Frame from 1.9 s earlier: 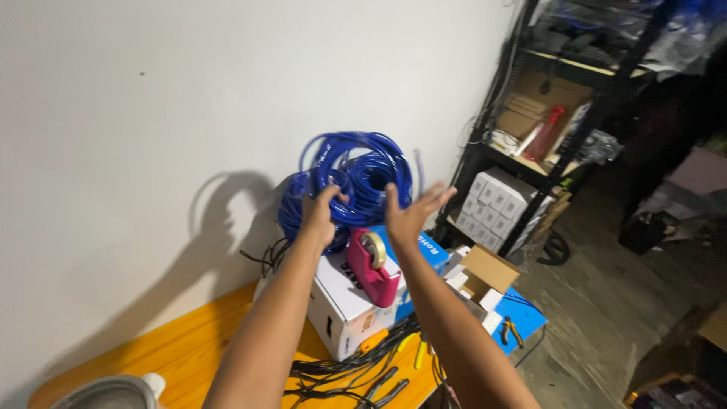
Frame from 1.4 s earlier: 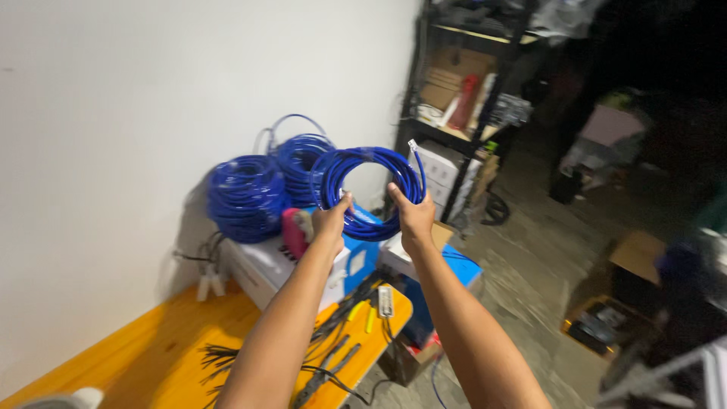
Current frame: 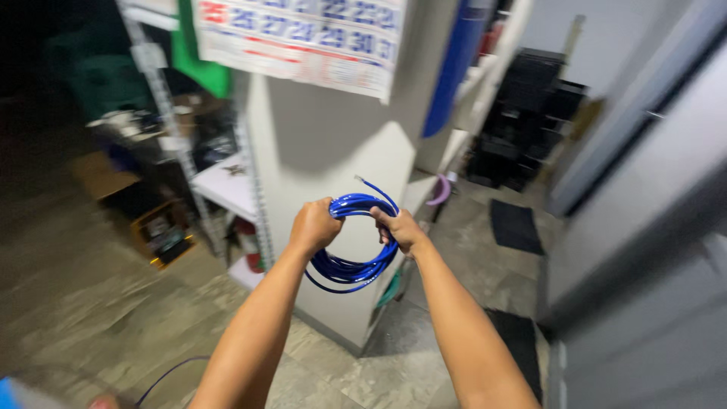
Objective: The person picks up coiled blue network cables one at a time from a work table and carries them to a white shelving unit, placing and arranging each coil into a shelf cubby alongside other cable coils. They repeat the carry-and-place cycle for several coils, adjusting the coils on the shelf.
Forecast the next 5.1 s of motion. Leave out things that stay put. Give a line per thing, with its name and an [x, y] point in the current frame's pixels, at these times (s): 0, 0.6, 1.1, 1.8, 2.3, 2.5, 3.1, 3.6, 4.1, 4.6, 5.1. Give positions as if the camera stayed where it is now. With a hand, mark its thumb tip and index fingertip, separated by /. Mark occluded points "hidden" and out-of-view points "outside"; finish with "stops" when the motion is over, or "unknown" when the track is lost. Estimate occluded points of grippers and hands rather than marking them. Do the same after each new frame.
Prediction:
coiled blue network cable: [353, 240] [460, 244] [517, 229] [545, 188] [569, 163] [572, 152] [561, 118] [546, 103] [503, 96] [474, 86] [467, 92]
left hand: [339, 214]/[335, 212] [456, 215]/[451, 213] [506, 204]/[503, 205] [535, 177]/[524, 152] [553, 163]/[547, 164] [555, 148]/[546, 148] [549, 122]/[535, 122] [533, 107]/[526, 107] [494, 98]/[485, 103] [466, 83]/[454, 86] [464, 97]/[449, 96]
right hand: [373, 210]/[378, 225] [514, 224]/[497, 225] [570, 214]/[538, 222] [560, 187]/[564, 188] [586, 161]/[588, 165] [583, 156]/[587, 158] [574, 117]/[574, 120] [559, 102]/[563, 106] [513, 95]/[518, 99] [478, 78]/[483, 77] [470, 92]/[467, 88]

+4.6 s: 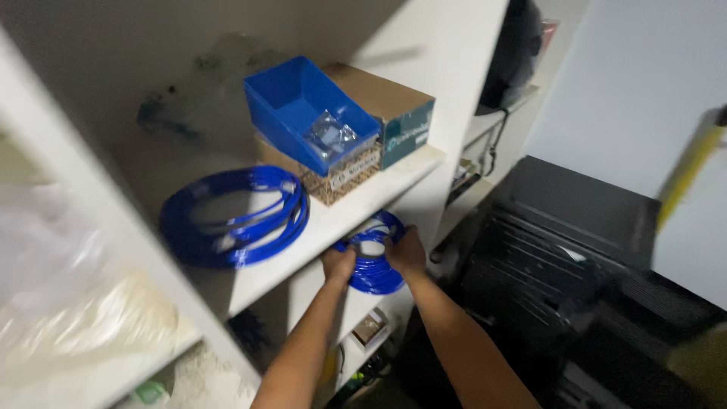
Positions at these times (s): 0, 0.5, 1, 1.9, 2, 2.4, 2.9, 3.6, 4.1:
left hand: [354, 246]/[334, 242] [361, 268]/[325, 261] [360, 274]/[342, 259] [361, 276]/[344, 259] [360, 276]/[344, 258] [351, 303]/[332, 279] [334, 318]/[316, 288] outside outside
right hand: [386, 239]/[408, 231] [370, 263]/[376, 244] [365, 267]/[366, 252] [365, 267]/[365, 254] [364, 267]/[364, 254] [357, 266]/[358, 248] [336, 311]/[322, 288] outside unknown

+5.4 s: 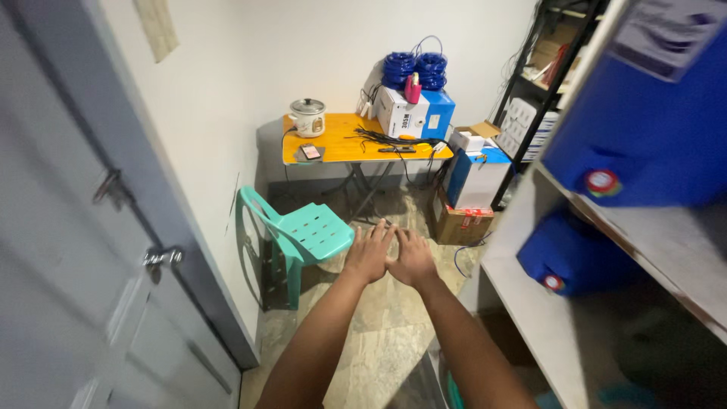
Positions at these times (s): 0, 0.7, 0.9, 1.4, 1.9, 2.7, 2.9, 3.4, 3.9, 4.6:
coiled blue network cable: [399, 61] [399, 61] [399, 61] [399, 61] [399, 61] [399, 61] [396, 69] [398, 60] [404, 46] [421, 68]
left hand: [385, 258]/[392, 225] [391, 171]/[395, 145] [391, 157]/[394, 135] [393, 127]/[397, 109] [398, 102]/[400, 89] [381, 84]/[380, 83] [382, 85]/[381, 83] [385, 63]/[383, 72] [398, 56]/[396, 52] [412, 69]/[411, 69]
right hand: [384, 257]/[396, 226] [390, 167]/[402, 144] [389, 154]/[400, 133] [392, 127]/[400, 112] [400, 96]/[402, 87] [391, 78]/[396, 63] [392, 85]/[398, 75] [398, 67]/[398, 59] [407, 53]/[418, 45] [443, 66]/[435, 66]

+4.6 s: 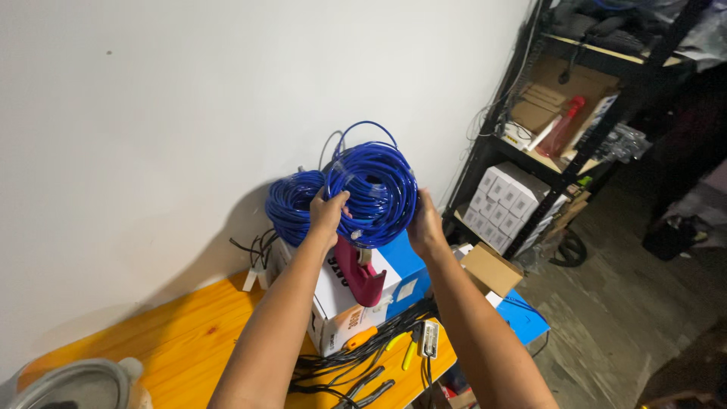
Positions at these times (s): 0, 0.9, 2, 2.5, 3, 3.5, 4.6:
coiled blue network cable: [370, 194] [425, 220] outside outside hidden hidden hidden
left hand: [348, 194]/[345, 193] [403, 204]/[391, 192] outside outside unknown
right hand: [422, 188]/[401, 185] [445, 218]/[442, 221] outside unknown

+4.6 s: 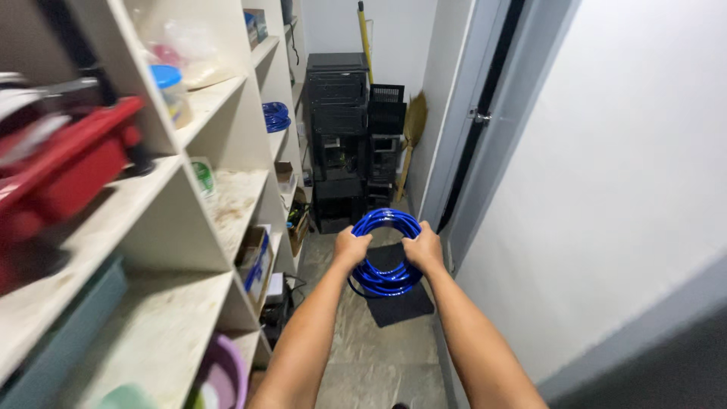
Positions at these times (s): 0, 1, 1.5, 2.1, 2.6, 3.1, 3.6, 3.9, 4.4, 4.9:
coiled blue network cable: [386, 252] [317, 153] [277, 147] [248, 155] [254, 164] [241, 156] [238, 158] [238, 159] [235, 157] [226, 151]
left hand: [370, 234]/[364, 234] [304, 132]/[304, 136] [268, 126]/[267, 134] [232, 124]/[221, 130] [234, 132]/[228, 136] [250, 122]/[237, 121] [262, 142]/[241, 136] [263, 146]/[242, 136] [264, 146]/[246, 131] [252, 163]/[240, 160]
right hand: [406, 238]/[416, 229] [325, 128]/[336, 119] [282, 113]/[290, 103] [248, 114]/[252, 106] [244, 123]/[241, 119] [244, 120]/[238, 119] [253, 129]/[244, 131] [253, 132]/[244, 135] [249, 134]/[241, 135] [251, 147]/[237, 147]

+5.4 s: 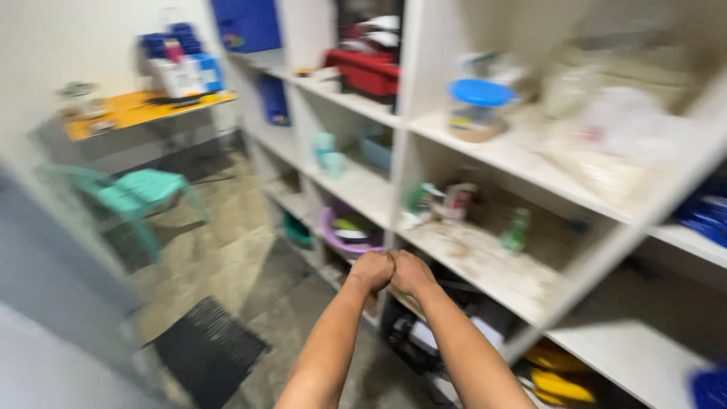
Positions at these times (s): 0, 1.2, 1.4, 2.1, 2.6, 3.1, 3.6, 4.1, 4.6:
left hand: [387, 270]/[387, 268] [196, 179]/[193, 164] [183, 166]/[182, 158] [181, 126]/[183, 115] [180, 103]/[181, 92] [167, 78]/[168, 70] [158, 63]/[157, 58] [156, 56]/[155, 52] [161, 65]/[161, 60]
right hand: [391, 271]/[388, 255] [197, 178]/[194, 170] [183, 165]/[183, 161] [181, 126]/[180, 121] [181, 101]/[182, 96] [166, 77]/[167, 74] [161, 55]/[161, 54] stops

